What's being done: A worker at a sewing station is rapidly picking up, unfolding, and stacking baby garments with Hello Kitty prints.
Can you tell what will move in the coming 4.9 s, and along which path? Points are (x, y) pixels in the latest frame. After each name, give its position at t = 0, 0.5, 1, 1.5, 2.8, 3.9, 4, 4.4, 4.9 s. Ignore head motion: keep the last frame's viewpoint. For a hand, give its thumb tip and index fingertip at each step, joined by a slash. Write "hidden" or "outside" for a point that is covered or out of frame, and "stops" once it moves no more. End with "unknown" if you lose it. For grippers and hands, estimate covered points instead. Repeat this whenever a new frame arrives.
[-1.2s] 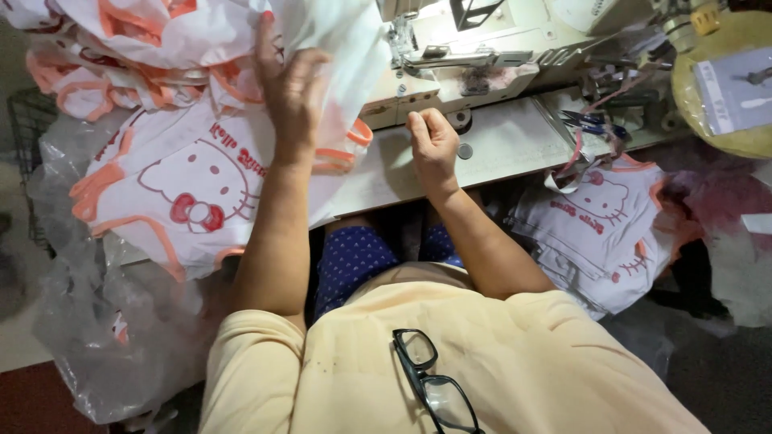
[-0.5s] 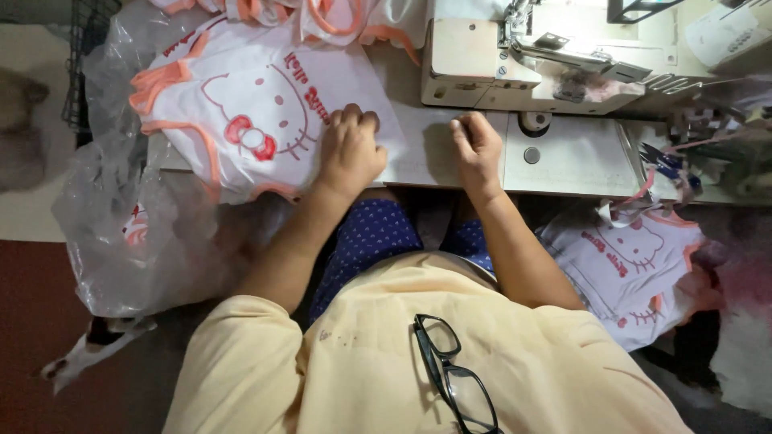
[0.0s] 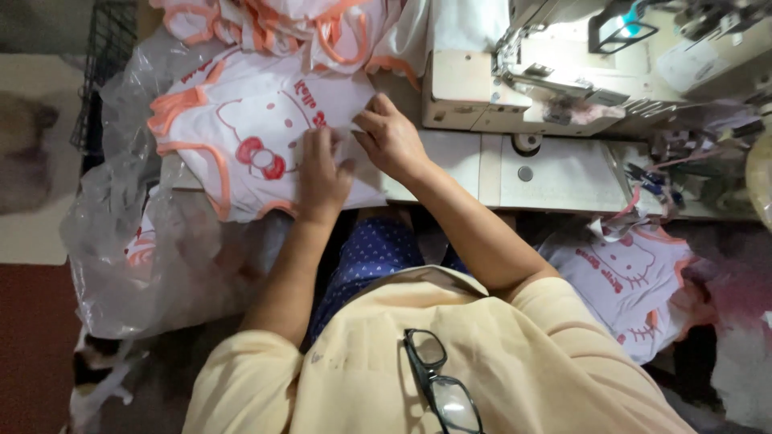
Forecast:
white Hello Kitty baby top with orange trim: (275, 133) (424, 284) (424, 163) (432, 155) (420, 134) (435, 146) (437, 139) (449, 124) (442, 128)
left hand: (351, 165)/(338, 142) (280, 309)/(315, 289) (492, 90)/(508, 51) (484, 58)/(488, 54) (509, 105)/(505, 63) (401, 152)/(421, 144) (401, 137)/(422, 129) (414, 153)/(419, 95) (391, 185)/(414, 157)
right hand: (356, 131)/(354, 123) (607, 258)/(571, 257) (497, 87)/(496, 82) (502, 111)/(509, 106) (506, 105)/(487, 114) (487, 137)/(476, 146) (489, 133)/(478, 142) (515, 115)/(508, 115) (487, 140)/(480, 146)

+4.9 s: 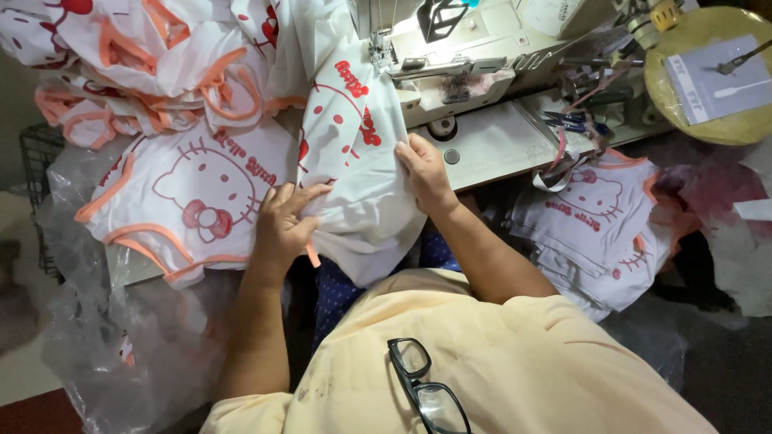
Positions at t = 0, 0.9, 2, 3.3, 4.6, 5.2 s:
white Hello Kitty baby top with orange trim: (350, 151) (335, 118) (341, 122) (320, 89) (268, 99) (268, 99)
left hand: (319, 221)/(328, 189) (293, 157)/(302, 122) (326, 227)/(334, 219) (390, 133)/(402, 103) (305, 184)/(307, 187) (300, 196)/(290, 197)
right hand: (403, 143)/(400, 150) (401, 116)/(396, 129) (425, 147)/(429, 133) (401, 110)/(397, 128) (345, 173)/(336, 166) (331, 190)/(327, 175)

